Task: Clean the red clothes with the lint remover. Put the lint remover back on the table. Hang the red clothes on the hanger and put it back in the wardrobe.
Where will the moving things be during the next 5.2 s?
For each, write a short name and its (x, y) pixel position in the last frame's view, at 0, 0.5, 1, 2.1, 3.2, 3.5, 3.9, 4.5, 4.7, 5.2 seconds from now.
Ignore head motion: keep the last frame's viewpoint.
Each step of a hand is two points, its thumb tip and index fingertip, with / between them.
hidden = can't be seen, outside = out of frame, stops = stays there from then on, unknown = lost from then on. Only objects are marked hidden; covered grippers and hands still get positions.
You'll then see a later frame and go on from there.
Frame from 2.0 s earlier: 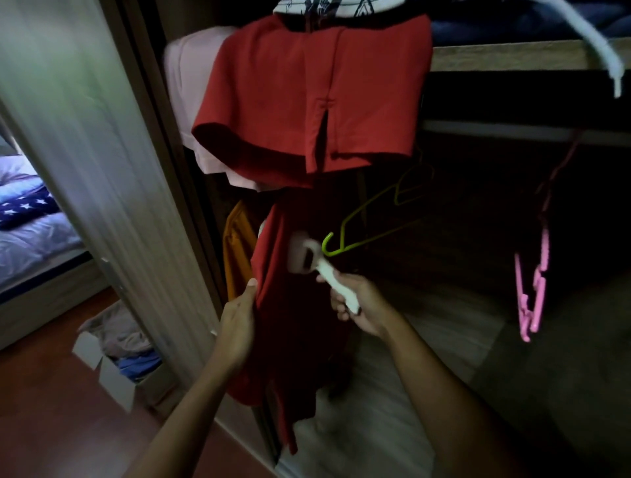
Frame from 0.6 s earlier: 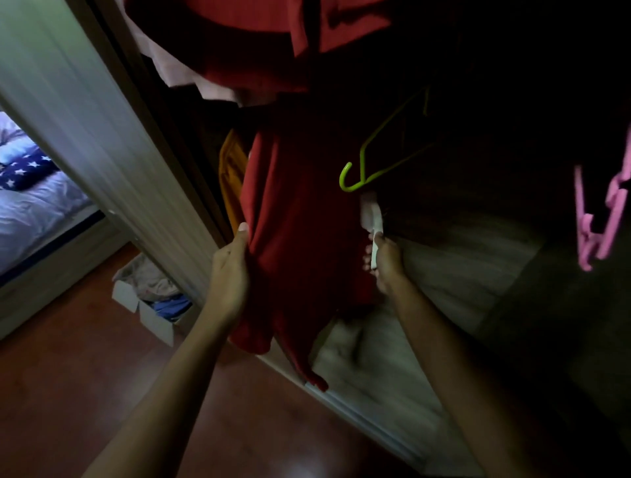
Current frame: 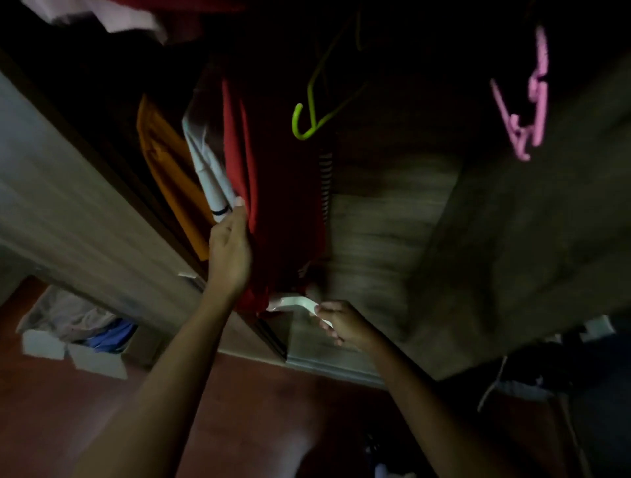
white lint roller: (301, 305) (492, 397) outside outside hidden hidden hidden hidden hidden hidden
plain red shirt: (277, 197) (306, 202) stops
left hand: (241, 199)/(251, 242) (447, 333)/(445, 348) outside outside outside unknown
right hand: (317, 308)/(312, 318) (493, 434)/(481, 434) outside outside outside unknown

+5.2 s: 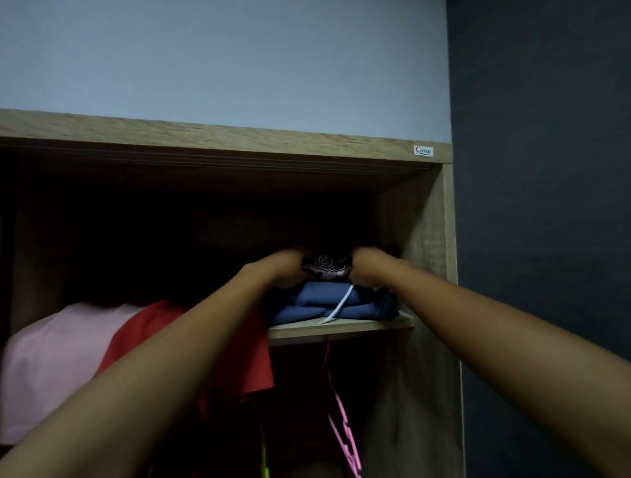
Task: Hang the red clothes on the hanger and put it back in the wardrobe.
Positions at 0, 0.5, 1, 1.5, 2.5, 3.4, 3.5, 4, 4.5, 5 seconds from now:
folded black-and-white patterned garment: (327, 265) (310, 271) (326, 278) stops
red polo shirt with white trim: (232, 360) (232, 360) (232, 360) (183, 416) (223, 459) outside outside outside outside outside
left hand: (308, 271)/(311, 258) (287, 268)/(286, 258) (192, 298)/(183, 295) (203, 313)/(206, 315) (108, 300)/(143, 274) (135, 419)/(173, 384) (134, 437)/(189, 390) (165, 432)/(178, 441) (222, 435)/(242, 418) (192, 413)/(183, 410)
right hand: (352, 274)/(356, 270) (332, 249)/(329, 259) (254, 274)/(256, 276) (207, 247)/(235, 267) (228, 328)/(214, 323) (209, 408)/(199, 425) (202, 412)/(181, 428) (229, 363)/(205, 357) (223, 418)/(201, 412) outside

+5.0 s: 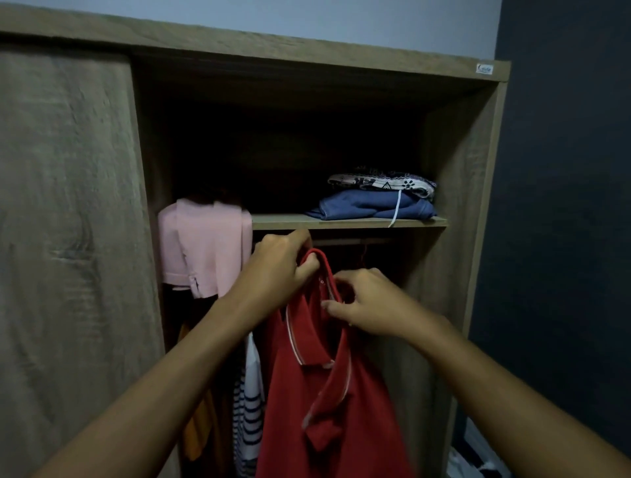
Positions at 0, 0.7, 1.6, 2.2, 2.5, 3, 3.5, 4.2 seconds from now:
red polo shirt with white trim: (327, 389) (297, 397) (280, 392) (295, 408) (299, 409) (309, 402) (303, 390) (359, 378)
lime green hanger: (342, 303) (342, 303) (324, 296) (364, 321) (388, 326) (399, 324) (423, 277) (383, 265)
left hand: (317, 252)/(307, 254) (279, 295)/(273, 314) (273, 278)/(272, 287) (296, 283)/(294, 294) (302, 278)/(300, 289) (305, 266)/(303, 277) (315, 252)/(312, 264) (273, 237)/(292, 229)
right hand: (322, 302)/(325, 299) (330, 318)/(331, 326) (330, 281)/(335, 285) (391, 328)/(380, 321) (408, 354)/(410, 355) (428, 340)/(430, 366) (437, 285)/(413, 296) (397, 283)/(408, 302)

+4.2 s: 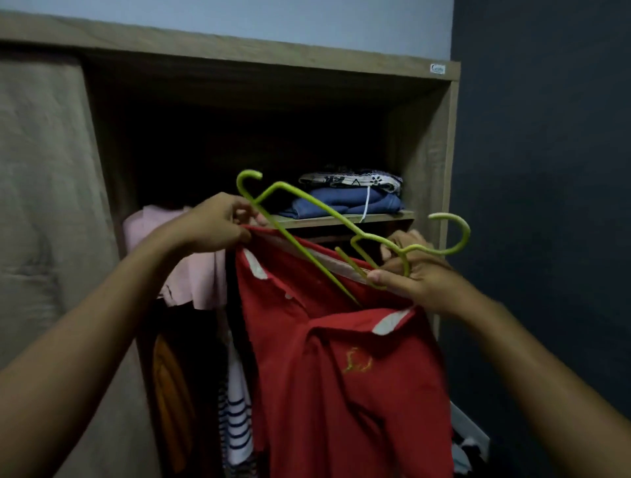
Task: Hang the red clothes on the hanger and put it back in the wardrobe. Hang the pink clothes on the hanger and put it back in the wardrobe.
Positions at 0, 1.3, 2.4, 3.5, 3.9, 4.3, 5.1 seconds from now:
plain red shirt: hidden hidden hidden (267, 394) (274, 385) (273, 373) (266, 378)
red polo shirt with white trim: (340, 370) (344, 406) (337, 402) (398, 404) (356, 363) (328, 334) (315, 314)
lime green hanger: (355, 258) (334, 306) (339, 288) (334, 326) (313, 285) (301, 251) (303, 237)
left hand: (246, 239)/(265, 229) (284, 247)/(280, 249) (301, 250)/(288, 265) (274, 299)/(273, 299) (270, 301)/(248, 298) (262, 309)/(248, 304) (264, 216)/(261, 219)
right hand: (369, 275)/(380, 292) (348, 230)/(356, 247) (327, 208)/(330, 217) (379, 295)/(387, 306) (339, 287)/(333, 302) (313, 270)/(315, 284) (283, 255)/(287, 269)

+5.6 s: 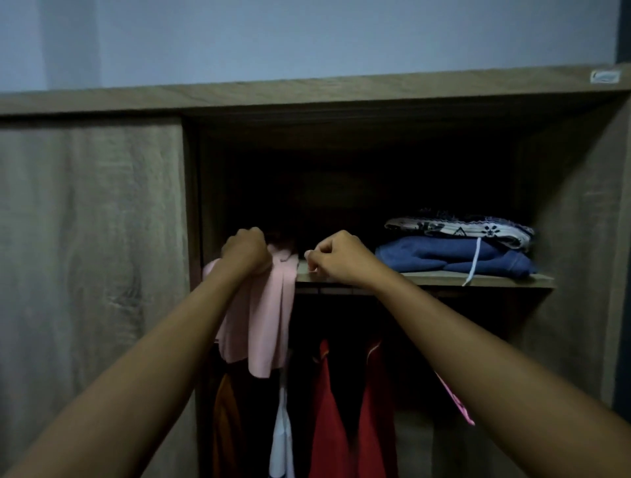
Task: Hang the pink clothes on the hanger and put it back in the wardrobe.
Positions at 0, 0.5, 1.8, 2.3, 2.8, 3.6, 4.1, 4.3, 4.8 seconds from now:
pink polo shirt: (258, 310) (284, 372) hidden (372, 370) outside outside outside outside (368, 471)
pink hanger: (456, 399) (456, 399) (456, 399) (456, 399) (456, 399) (456, 399) (454, 389) (454, 385) (453, 378)
left hand: (267, 253)/(256, 248) (298, 307)/(279, 314) (240, 301)/(270, 290) (269, 323)/(279, 292) (318, 245)/(310, 287) (310, 312)/(305, 313) (322, 371)/(320, 374) (340, 354)/(346, 369) (384, 339)/(379, 364)
right hand: (307, 251)/(313, 270) (273, 238)/(317, 215) unknown

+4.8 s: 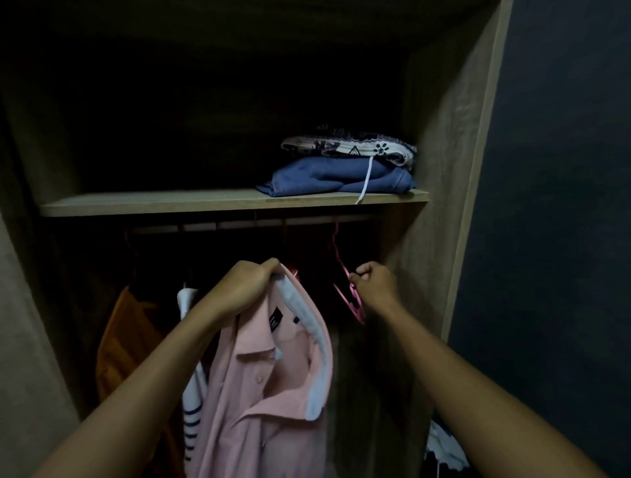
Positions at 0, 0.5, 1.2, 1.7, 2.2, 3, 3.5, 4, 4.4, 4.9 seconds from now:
red polo shirt with white trim: (293, 274) (293, 274) (293, 274) (293, 274) hidden hidden hidden hidden hidden (251, 402)
pink polo shirt: (268, 384) (282, 374) (293, 418) (301, 422) (311, 409) (297, 451) (272, 448) outside outside outside
pink hanger: (350, 291) (350, 285) (402, 353) (457, 293) (338, 246) (330, 330) (303, 313) (301, 335) (312, 326) (358, 369)
left hand: (282, 264)/(279, 288) (278, 271)/(266, 294) (296, 282)/(289, 305) (313, 256)/(309, 282) (227, 213)/(263, 177) (214, 262)/(200, 267) (246, 253)/(219, 276) (278, 267)/(259, 279) (295, 293)/(235, 324) (284, 274)/(276, 327)
right hand: (352, 276)/(357, 276) (344, 268)/(349, 269) (386, 372)/(395, 366) (474, 273)/(446, 312) (365, 234)/(372, 247) (338, 232)/(343, 240) (306, 202)/(317, 214) (292, 200)/(300, 212) (385, 302)/(390, 298) (410, 332)/(448, 345)

